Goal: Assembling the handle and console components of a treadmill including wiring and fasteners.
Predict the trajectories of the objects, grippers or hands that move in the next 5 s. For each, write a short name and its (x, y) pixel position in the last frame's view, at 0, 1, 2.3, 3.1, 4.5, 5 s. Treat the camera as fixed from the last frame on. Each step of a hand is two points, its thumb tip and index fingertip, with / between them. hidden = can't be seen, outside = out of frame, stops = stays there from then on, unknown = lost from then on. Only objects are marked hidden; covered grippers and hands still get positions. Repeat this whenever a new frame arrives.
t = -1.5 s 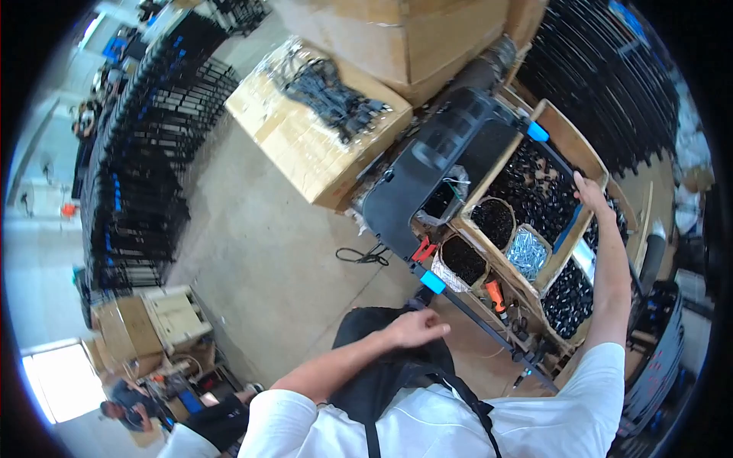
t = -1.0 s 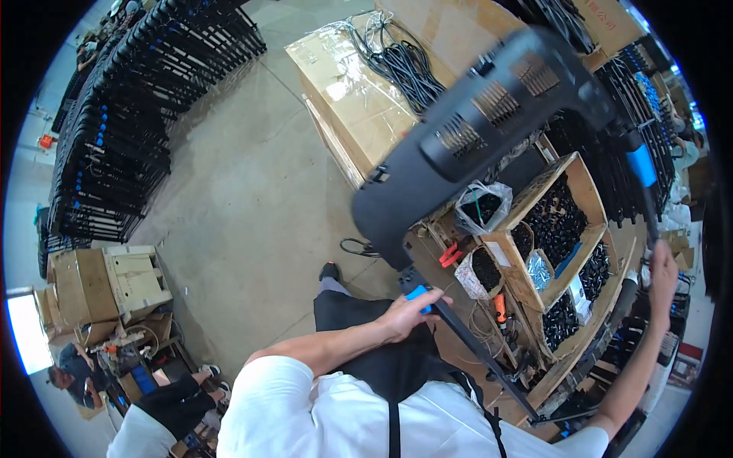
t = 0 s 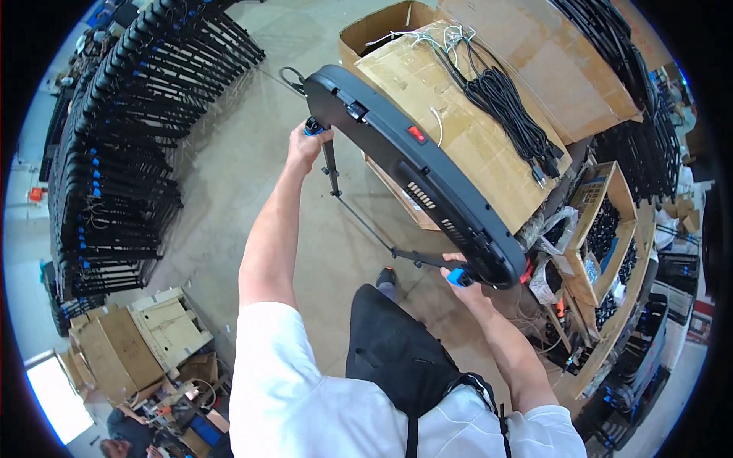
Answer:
treadmill handle frame with vented console cover: (412, 183) (442, 205) stops
open black treadmill handle frame with blue clips: hidden hidden (545, 427) (644, 261) (611, 234) (611, 234)
black pneumatic drill with air hose: (571, 355) (571, 355) (571, 355) (571, 355) (565, 380) (611, 409)
left hand: (333, 132)/(328, 123) (391, 281)/(388, 282) (557, 452)/(553, 449) (560, 235)/(548, 234) (614, 311)/(612, 309) (621, 406)/(610, 411)
right hand: (444, 270)/(448, 262) (540, 375)/(534, 377) (507, 412)/(506, 402) (582, 414)/(581, 414) (559, 384)/(561, 383) (605, 409)/(598, 413)

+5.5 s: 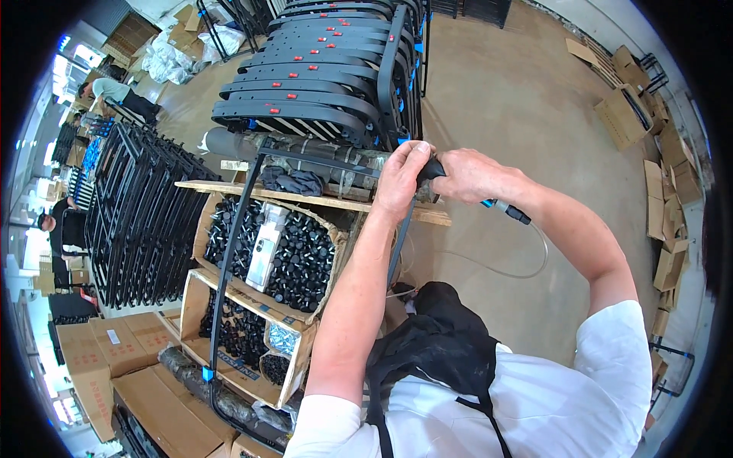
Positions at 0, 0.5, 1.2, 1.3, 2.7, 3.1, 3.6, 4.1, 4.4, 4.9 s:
black pneumatic drill with air hose: (435, 169) (434, 177) (436, 179) (428, 176) (239, 130) (238, 130) (201, 163) (188, 279) (189, 279) (196, 279)
left hand: (424, 146)/(432, 151) (435, 167)/(437, 164) (444, 151)/(447, 153) (441, 149)/(445, 151) (225, 120)/(233, 118) (226, 119)/(234, 116) (183, 162)/(191, 156) (172, 275)/(178, 269) (174, 275)/(180, 268) (181, 275)/(186, 267)
right hand: (441, 185)/(461, 190) (442, 197)/(444, 175) (443, 194)/(448, 189) (438, 192)/(443, 188) (245, 142)/(261, 139) (250, 141)/(257, 140) (211, 182)/(224, 176) (199, 290)/(208, 281) (201, 289)/(212, 282) (209, 289)/(218, 284)

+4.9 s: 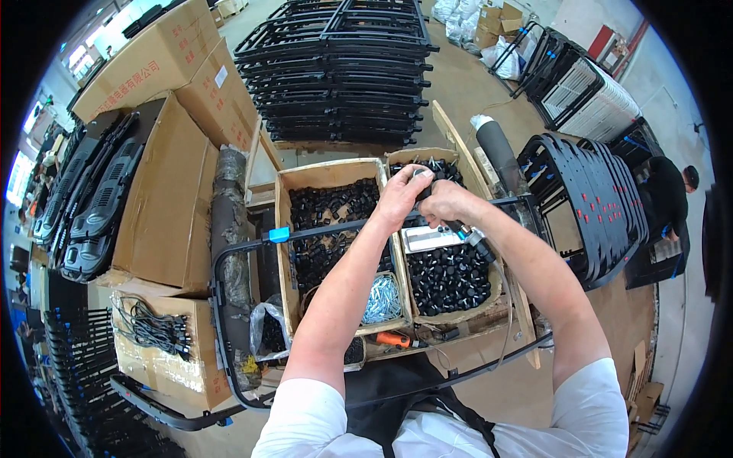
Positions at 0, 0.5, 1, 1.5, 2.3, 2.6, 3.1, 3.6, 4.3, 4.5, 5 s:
black pneumatic drill with air hose: (427, 191) (424, 185) (477, 385) (473, 397) (455, 401) (459, 404) (446, 407) (306, 319) (296, 299) (298, 296) (296, 292)
left hand: (428, 173)/(432, 173) (429, 165)/(434, 163) (486, 384)/(490, 373) (478, 402)/(481, 387) (466, 399)/(473, 388) (467, 406)/(474, 396) (437, 391)/(433, 385) (294, 296)/(301, 305) (284, 273)/(284, 281) (286, 271)/(282, 278) (290, 267)/(279, 275)
right hand: (424, 212)/(432, 219) (427, 207)/(431, 209) (471, 399)/(485, 392) (466, 412)/(477, 408) (459, 415)/(464, 406) (458, 418)/(463, 408) (443, 423)/(452, 385) (320, 341)/(308, 306) (305, 314)/(301, 281) stops

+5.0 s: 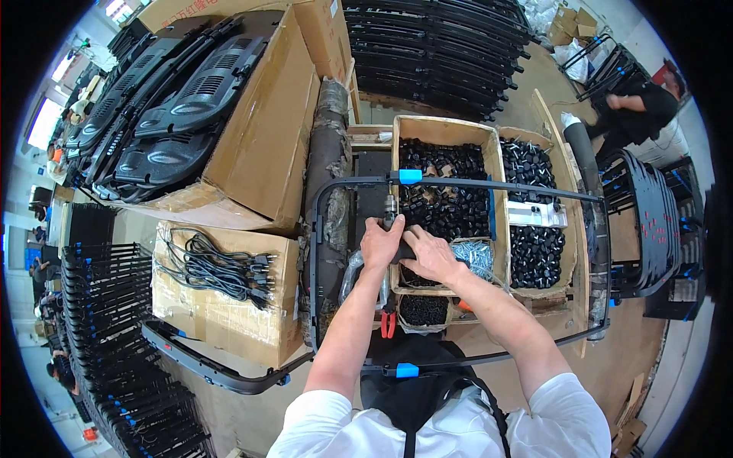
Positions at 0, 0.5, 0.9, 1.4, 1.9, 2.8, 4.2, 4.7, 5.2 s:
black pneumatic drill with air hose: (400, 244) (398, 250) (406, 259) (414, 251) (415, 246) (416, 248) (395, 401) (393, 399) (394, 393)
left hand: (400, 217)/(377, 223) (402, 225)/(380, 231) (410, 234)/(389, 240) (418, 227)/(396, 235) unknown
right hand: (404, 264)/(408, 234) (405, 269)/(406, 245) (416, 277)/(418, 250) (423, 270)/(428, 244) (422, 265)/(428, 233) (423, 265)/(424, 242) (400, 415)/(402, 393) (398, 413)/(403, 389) (400, 409)/(405, 381)

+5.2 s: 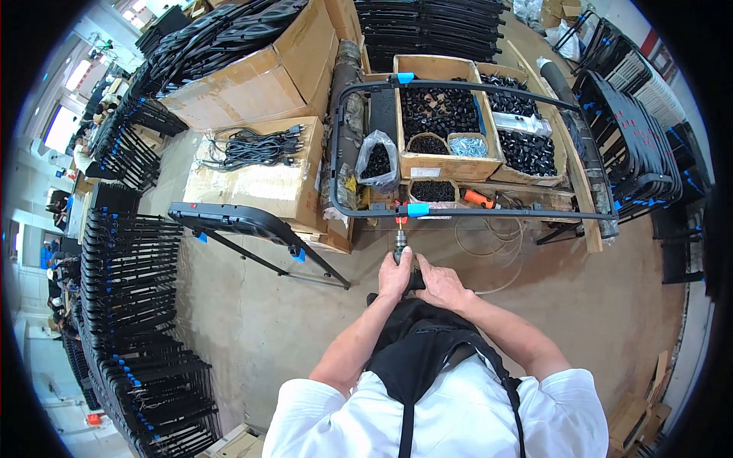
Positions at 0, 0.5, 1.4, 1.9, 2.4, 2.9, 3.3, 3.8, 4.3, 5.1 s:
black pneumatic drill with air hose: (411, 274) (411, 273) (427, 281) (428, 277) (427, 273) (424, 279) (433, 293) (551, 219) (552, 201) (552, 201)
black threaded knob foot: hidden hidden hidden hidden hidden hidden hidden hidden (536, 139) (570, 106)
left hand: (408, 248)/(401, 259) (406, 247)/(401, 259) (422, 253)/(419, 266) (421, 249)/(416, 262) (423, 244)/(416, 257) (422, 254)/(419, 262) (428, 275)/(422, 284) (522, 165)/(524, 161) (536, 143)/(534, 138) (570, 109)/(571, 104)
right hand: (418, 294)/(421, 255) (415, 291)/(414, 269) (433, 299)/(433, 273) (432, 296)/(438, 259) (432, 289)/(433, 264) (434, 296)/(429, 272) (439, 313)/(440, 290) (536, 246)/(546, 231) (560, 253)/(555, 251) (549, 162)/(545, 157)

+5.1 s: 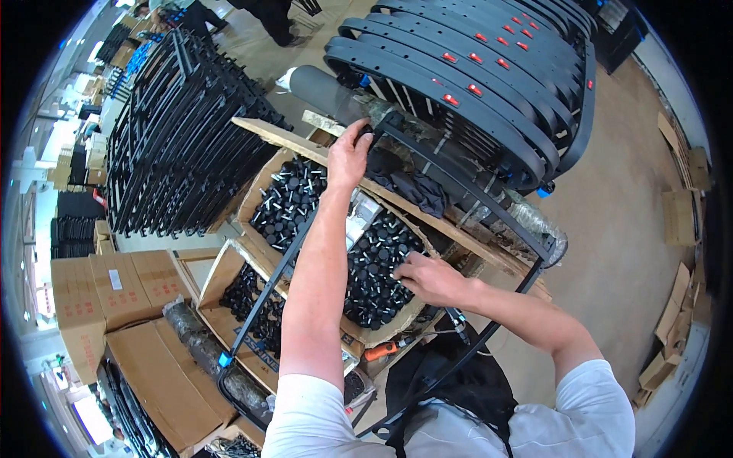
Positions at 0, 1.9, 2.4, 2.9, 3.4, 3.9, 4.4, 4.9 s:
black threaded knob foot: (366, 134) (375, 126) (375, 131) (376, 128) (386, 126) stops
black threaded knob foot: (399, 274) (550, 265) (548, 268) (553, 270) (548, 266) (546, 265) (547, 262) hidden
left hand: (370, 136)/(366, 121) (375, 126)/(375, 115) (376, 130)/(374, 120) (375, 129)/(373, 116) (393, 131)/(372, 104) (375, 122)/(343, 106) (395, 124)/(378, 131) (321, 193)/(314, 182)
right hand: (408, 283)/(399, 275) (545, 274)/(559, 260) (546, 287)/(561, 273) (560, 283)/(564, 276) (543, 273)/(559, 266) (543, 269)/(559, 272) (545, 265)/(561, 266) (507, 255)/(520, 251)

